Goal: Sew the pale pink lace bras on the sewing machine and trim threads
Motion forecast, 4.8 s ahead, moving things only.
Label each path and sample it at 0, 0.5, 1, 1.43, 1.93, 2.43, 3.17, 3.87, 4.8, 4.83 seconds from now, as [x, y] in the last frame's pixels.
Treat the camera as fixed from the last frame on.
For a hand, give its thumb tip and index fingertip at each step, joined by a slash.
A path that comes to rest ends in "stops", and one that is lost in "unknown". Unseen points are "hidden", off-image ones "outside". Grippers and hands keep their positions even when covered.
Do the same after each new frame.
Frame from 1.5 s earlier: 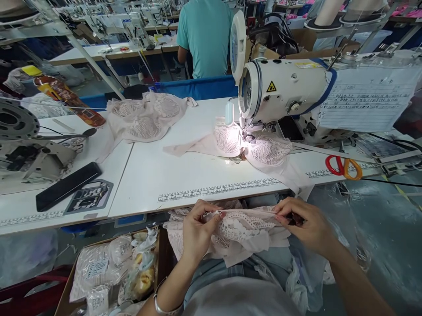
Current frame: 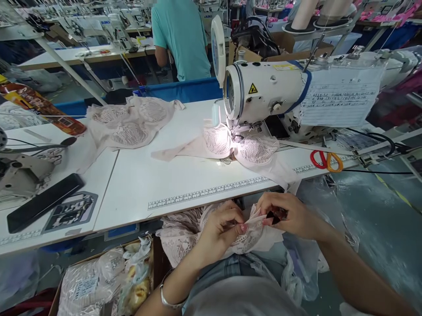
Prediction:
pale pink lace bra: [249, 233] [255, 232] [255, 235] [255, 234] [252, 235] [246, 232] [222, 239] [221, 227] stops
black thread snips: [274, 216] [281, 208] [277, 211] [276, 214] [274, 218] [273, 221] [288, 226] hidden [253, 150] [252, 150]
left hand: [250, 223]/[245, 234] [253, 222]/[242, 234] [261, 216]/[256, 221] [263, 211]/[261, 216] [262, 216]/[261, 221] [255, 207]/[254, 212] unknown
right hand: [259, 220]/[264, 219] [260, 208]/[273, 214] [257, 211]/[263, 211] [269, 198]/[262, 213] [253, 211]/[259, 210] [260, 224]/[264, 228] [272, 235]/[278, 239] [252, 184]/[245, 190] [254, 149]/[239, 145] [254, 149]/[238, 145]

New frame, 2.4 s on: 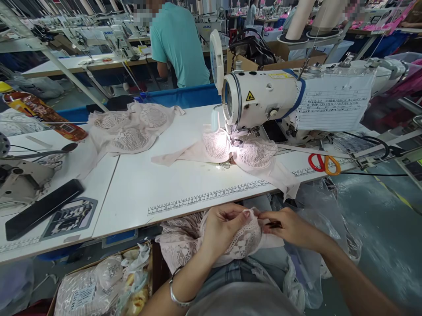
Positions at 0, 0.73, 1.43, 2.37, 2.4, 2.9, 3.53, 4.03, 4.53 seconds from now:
pale pink lace bra: [247, 237] [224, 243] [219, 228] stops
black thread snips: [273, 225] [288, 229] hidden [252, 154] [252, 154] [249, 156] [246, 157] stops
right hand: [260, 228]/[265, 232] [271, 239]/[278, 243] [251, 188]/[245, 194] [253, 152]/[238, 149] [253, 153]/[237, 149] [251, 155]/[236, 150] [251, 155]/[236, 150] [251, 155]/[242, 153] [247, 152]/[236, 149]

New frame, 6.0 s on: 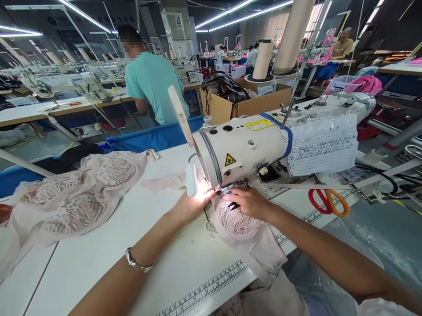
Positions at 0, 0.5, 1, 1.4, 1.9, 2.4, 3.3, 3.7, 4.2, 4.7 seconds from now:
black thread snips: [233, 205] [232, 207] [230, 206] [231, 205] [236, 196] [238, 199] [239, 204] stops
left hand: [208, 193]/[218, 193] [215, 194]/[218, 194] [215, 198]/[221, 193] [209, 197]/[215, 197] [210, 204]/[217, 204] [216, 210]/[217, 210] [227, 221]/[223, 203] [224, 219]/[221, 201] [218, 216]/[220, 200] [205, 207]/[217, 198]
right hand: [238, 200]/[222, 199] [233, 204]/[222, 201] [235, 204]/[223, 201] [236, 203]/[222, 201] [233, 197]/[232, 196] [240, 199]/[231, 200] [240, 202]/[223, 198] stops

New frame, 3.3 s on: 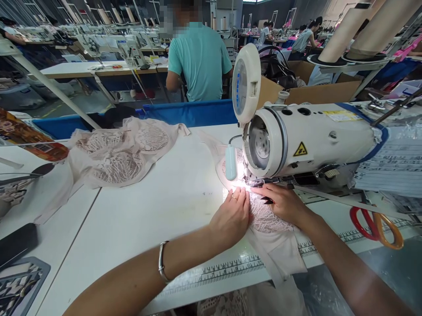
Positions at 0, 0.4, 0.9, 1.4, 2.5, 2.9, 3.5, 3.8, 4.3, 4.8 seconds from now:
pale pink lace bra: [251, 197] [251, 197] [250, 198] [245, 199] [237, 206] [233, 204] [231, 200] [229, 196] [229, 191] [221, 184]
black thread snips: [267, 200] [266, 199] [265, 198] [264, 200] [267, 205] [268, 206] [269, 208] [269, 210] [267, 208] [272, 209]
left hand: [252, 213]/[249, 194] [249, 209]/[248, 191] [244, 205]/[249, 191] [233, 193]/[246, 188] [247, 199]/[247, 199] [240, 197]/[245, 201] [243, 197]/[243, 198] [244, 197]/[245, 197] [244, 201]/[242, 197] [245, 207]/[253, 206]
right hand: [269, 198]/[250, 189] [269, 197]/[251, 189] [269, 197]/[252, 189] [268, 197]/[250, 190] [271, 195]/[251, 196] [270, 196]/[251, 197] [271, 197]/[251, 197] [269, 197]/[251, 199] [270, 197]/[252, 198] [266, 199]/[257, 205]

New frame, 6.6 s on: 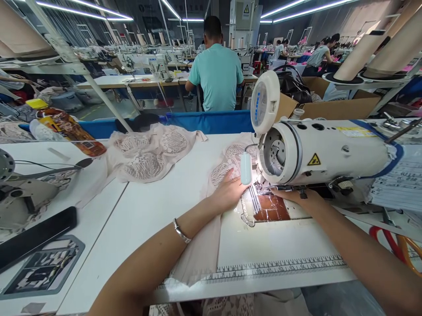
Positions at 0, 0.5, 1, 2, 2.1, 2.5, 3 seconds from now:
pale pink lace bra: [221, 180] [222, 178] [234, 198] outside outside outside outside
black thread snips: hidden hidden [275, 225] outside outside outside outside
left hand: [244, 186]/[254, 182] [244, 187]/[252, 187] [211, 198]/[217, 202] outside outside outside outside

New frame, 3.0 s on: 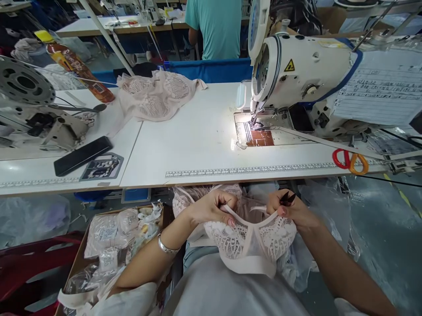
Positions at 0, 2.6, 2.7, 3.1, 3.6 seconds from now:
pale pink lace bra: [249, 241] [205, 177] [206, 178] [226, 164] [228, 162]
black thread snips: [287, 200] [247, 199] [246, 200] [243, 177] [241, 158]
left hand: [241, 229]/[217, 209] [197, 183]/[202, 186] [191, 157]/[199, 156] [230, 169]/[226, 176] [225, 157]/[224, 172]
right hand: [279, 211]/[284, 213] [234, 198]/[230, 219] [232, 197]/[230, 216] [232, 159]/[234, 171] [232, 152]/[232, 164]

